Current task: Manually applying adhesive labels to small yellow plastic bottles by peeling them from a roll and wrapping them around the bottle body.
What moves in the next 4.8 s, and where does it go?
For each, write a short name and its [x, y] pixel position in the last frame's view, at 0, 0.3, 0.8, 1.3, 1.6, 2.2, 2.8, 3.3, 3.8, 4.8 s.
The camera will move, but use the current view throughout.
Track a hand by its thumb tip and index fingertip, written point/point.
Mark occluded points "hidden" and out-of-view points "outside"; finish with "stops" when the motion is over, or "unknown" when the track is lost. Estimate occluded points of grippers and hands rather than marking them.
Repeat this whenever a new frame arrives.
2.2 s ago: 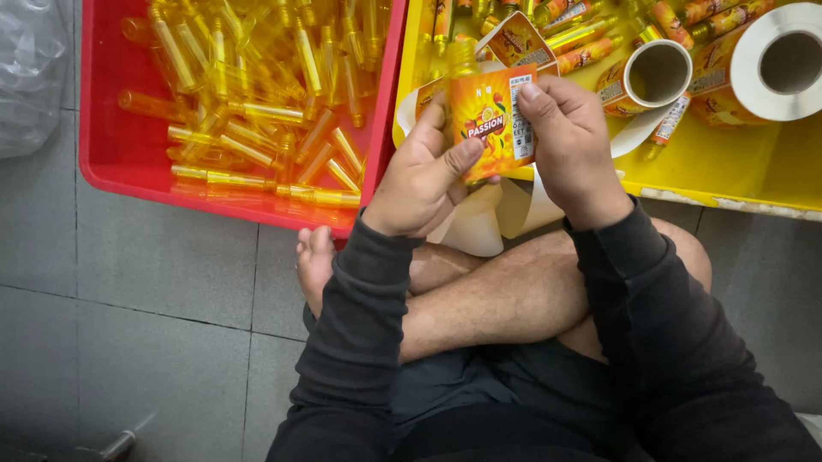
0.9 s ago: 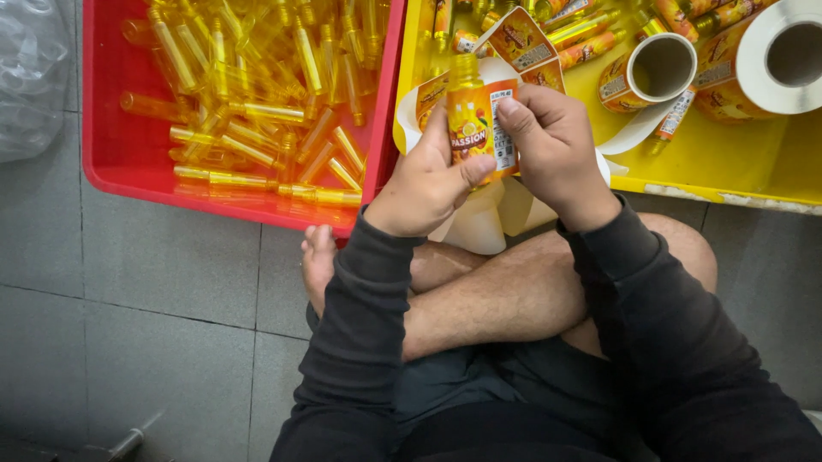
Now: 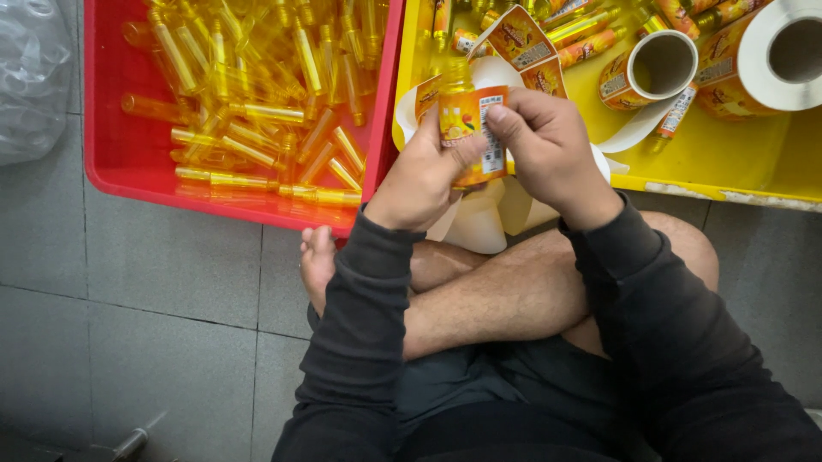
yellow plastic bottle: [460, 118] [464, 114] [472, 105] [468, 113] [459, 119] [408, 112] [408, 112] [434, 107] [431, 110] hidden
orange Passion label: [475, 132] [478, 127] [484, 121] [474, 126] [466, 139] [413, 135] [405, 119] [435, 117] [431, 125] hidden
label strip with white backing: [521, 42] [521, 42] [521, 42] [521, 42] [521, 42] [521, 42] [521, 42] [521, 42] [521, 42] [452, 84]
left hand: [476, 142]/[470, 103] [484, 171]/[471, 97] [481, 159]/[472, 93] [472, 149]/[482, 102] [451, 116]/[475, 104] [387, 90]/[417, 82] [417, 105]/[423, 81] [482, 152]/[443, 70] [359, 90]/[440, 74] [421, 139]/[406, 94]
right hand: [495, 106]/[498, 147] [501, 111]/[495, 133] [497, 110]/[502, 125] [484, 120]/[493, 127] [472, 128]/[480, 137] [454, 167]/[476, 138] [490, 99]/[499, 103] [504, 88]/[510, 96] [475, 105]/[474, 100] [480, 92]/[458, 64]

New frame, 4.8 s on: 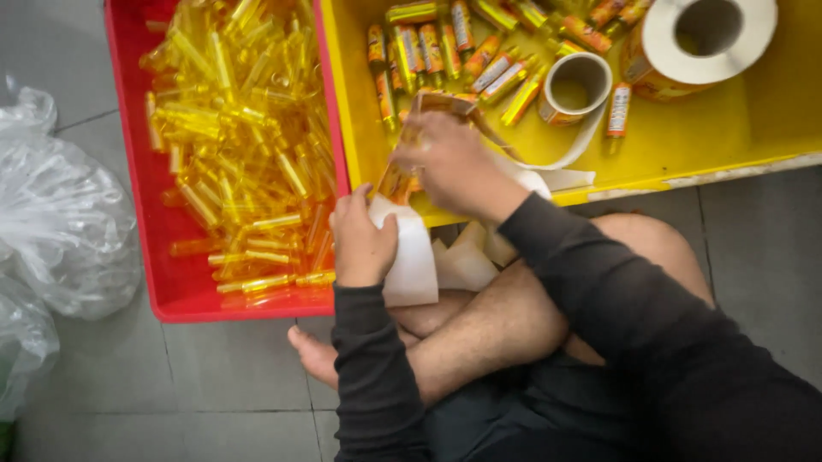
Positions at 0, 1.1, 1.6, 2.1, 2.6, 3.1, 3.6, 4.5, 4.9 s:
orange Passion label: [398, 180] [413, 161] [428, 172] [411, 172] [388, 173] hidden hidden [453, 167] [457, 158]
label strip with white backing: [408, 167] [419, 137] [434, 146] [414, 136] [404, 145] [437, 156] [449, 169] [453, 176] [435, 155]
left hand: [391, 218]/[370, 187] [380, 240]/[356, 185] [417, 227]/[408, 196] [427, 214]/[411, 179] [428, 220]/[423, 186] [411, 229]/[420, 187] [406, 230]/[397, 176] [403, 234]/[396, 174] [414, 239]/[364, 186]
right hand: [421, 171]/[395, 158] [428, 137]/[425, 115] [502, 149]/[461, 111] [408, 202]/[398, 164] [409, 207]/[397, 179] [453, 155]/[439, 159] [430, 193]/[426, 181] [451, 148]/[453, 162] [477, 143]/[487, 152]

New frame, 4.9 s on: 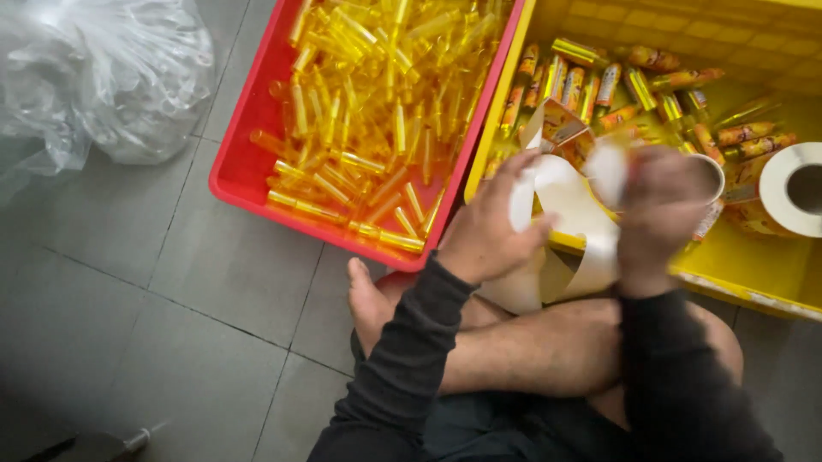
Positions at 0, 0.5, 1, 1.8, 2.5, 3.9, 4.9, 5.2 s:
yellow plastic bottle: hidden hidden hidden [517, 159] [500, 164] [503, 167] stops
orange Passion label: [609, 172] [429, 233] [487, 167] [612, 157] [560, 173] [540, 181] stops
label strip with white backing: [546, 167] [554, 126] stops
left hand: [549, 220]/[534, 153] [424, 251]/[398, 194] [388, 114]/[356, 93] [505, 171]/[511, 151] [487, 170]/[493, 142] [497, 175]/[509, 145] [494, 178]/[511, 147] [499, 177]/[517, 147]
right hand: [638, 166]/[641, 178] [443, 236]/[444, 237] [504, 163]/[503, 165] [608, 161]/[623, 145] [552, 180]/[565, 158] [534, 185]/[547, 169] stops

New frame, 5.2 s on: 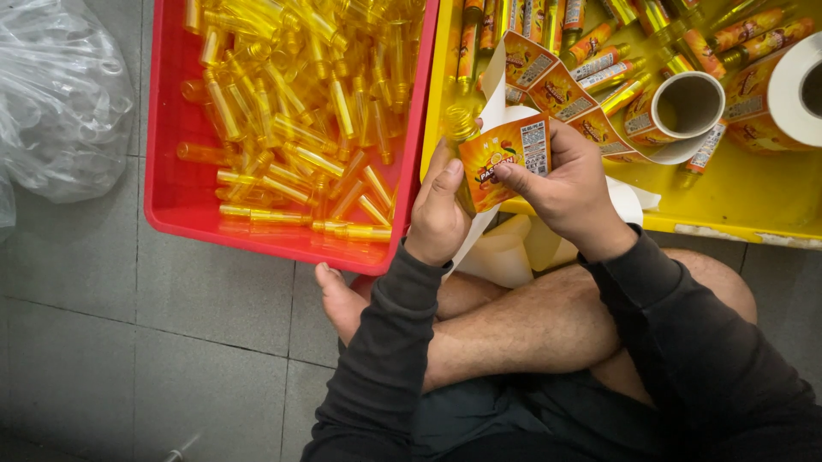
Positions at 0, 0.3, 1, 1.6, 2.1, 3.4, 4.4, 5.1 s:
yellow plastic bottle: [464, 151] [461, 150] [449, 137] [452, 146] [458, 144] [493, 163] [480, 161] [438, 162]
orange Passion label: [506, 162] [504, 161] [495, 165] [495, 155] [496, 152] [506, 165] [485, 162] [447, 173]
left hand: [454, 164]/[471, 119] [451, 165]/[465, 118] [439, 154]/[436, 113] [439, 162]/[450, 121] [488, 175]/[470, 123] [491, 206]/[486, 155] [492, 184]/[489, 129] [418, 156]/[422, 144]
right hand: [499, 167]/[513, 144] [499, 170]/[511, 146] [486, 177]/[511, 170] [523, 137]/[521, 159] [527, 128]/[527, 157] [528, 137]/[531, 166] [487, 173]/[504, 145] [476, 182]/[480, 142]

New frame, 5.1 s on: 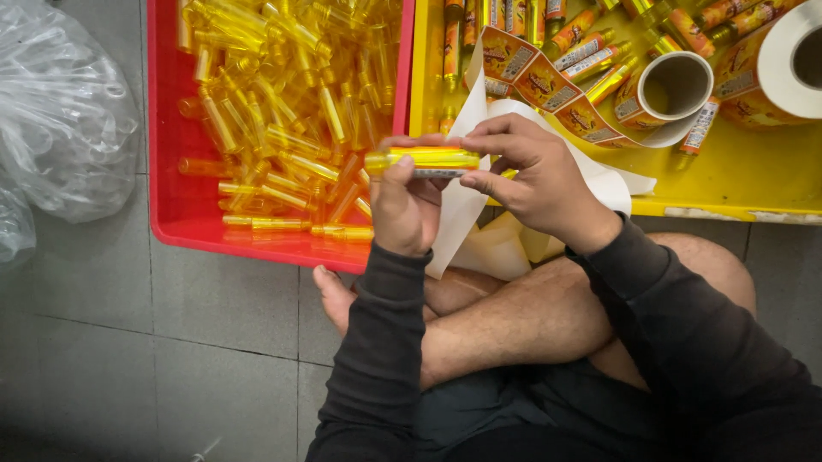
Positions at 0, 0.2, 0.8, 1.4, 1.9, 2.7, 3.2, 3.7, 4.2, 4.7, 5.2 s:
yellow plastic bottle: [424, 162] [423, 163] [433, 168] [439, 155] [434, 160] [627, 26] hidden hidden hidden hidden hidden
label strip with white backing: [509, 59] [509, 59] [509, 59] [509, 59] [509, 59] [476, 115] [473, 179] [457, 181] [464, 198] [487, 204] [556, 195]
orange Passion label: hidden hidden hidden hidden hidden hidden hidden hidden hidden [474, 211] [550, 194]
left hand: [404, 157]/[408, 145] [405, 156]/[407, 145] [403, 149]/[418, 151] [446, 157]/[427, 131] [442, 158]/[411, 134] [456, 179]/[444, 124] [405, 279]/[406, 218] [462, 244]/[389, 163] [481, 251]/[412, 183] [432, 237]/[432, 207] [491, 219]/[514, 182]
right hand: [462, 179]/[463, 139] [467, 176]/[465, 141] [460, 183]/[458, 156] [472, 170]/[470, 140] [473, 177]/[472, 145] [597, 44]/outside [509, 124]/[500, 126] [479, 163]/[482, 155] [492, 152]/[487, 154] [539, 155]/[546, 162] [653, 70]/[649, 39]

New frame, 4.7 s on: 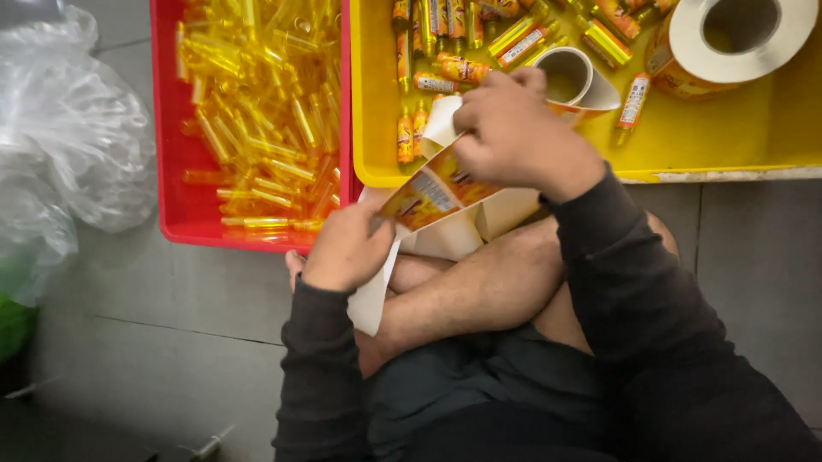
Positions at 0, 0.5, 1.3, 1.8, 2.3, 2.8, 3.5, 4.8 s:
label strip with white backing: [430, 193] [495, 181] [424, 166] [435, 157] [433, 152] [454, 162] [401, 190] [401, 190]
orange Passion label: [421, 200] [489, 182] [423, 125] [433, 115] [431, 119] [446, 119] [453, 163] [417, 110]
left hand: [386, 226]/[388, 201] [436, 206]/[458, 173] [417, 166]/[415, 144] [431, 158]/[439, 141] [427, 173]/[404, 114] [433, 180]/[412, 118] [437, 214]/[387, 147] [336, 147]/[334, 137]
right hand: [469, 145]/[479, 151] [561, 64]/[557, 38] [435, 140]/[432, 90] [432, 137]/[415, 123] [432, 157]/[433, 134] [464, 153]/[455, 144] [459, 155]/[442, 128] [427, 114]/[428, 98]

